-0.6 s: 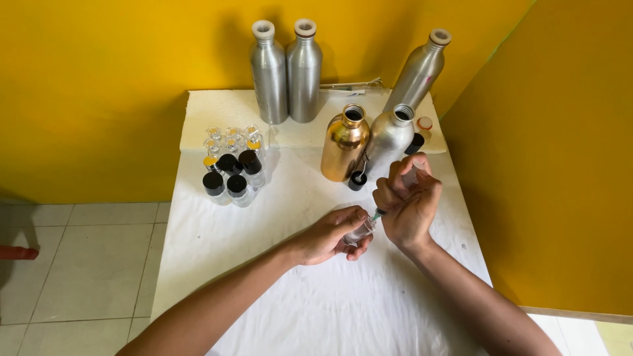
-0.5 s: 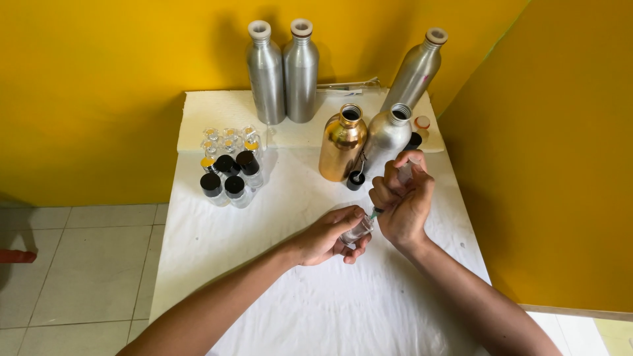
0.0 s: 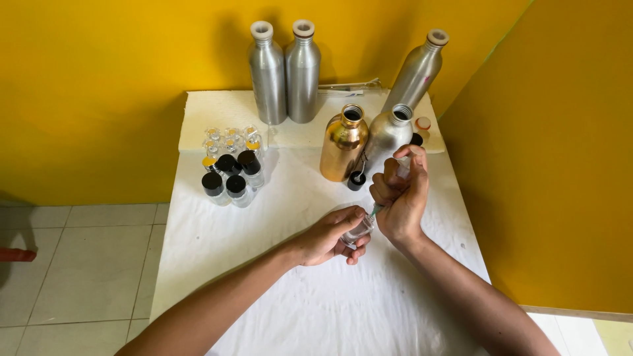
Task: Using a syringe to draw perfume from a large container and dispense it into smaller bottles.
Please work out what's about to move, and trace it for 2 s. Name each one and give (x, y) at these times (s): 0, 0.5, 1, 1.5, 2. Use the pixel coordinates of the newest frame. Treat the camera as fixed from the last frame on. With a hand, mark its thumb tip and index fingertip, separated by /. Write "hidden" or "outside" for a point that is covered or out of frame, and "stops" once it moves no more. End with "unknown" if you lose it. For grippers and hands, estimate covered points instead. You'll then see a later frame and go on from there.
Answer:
clear syringe with green needle hub: (396, 180) (400, 179) (406, 175) stops
right hand: (413, 161)/(403, 159) (423, 156)/(405, 153) (439, 152)/(417, 148) (451, 148)/(418, 178) (445, 149)/(422, 163)

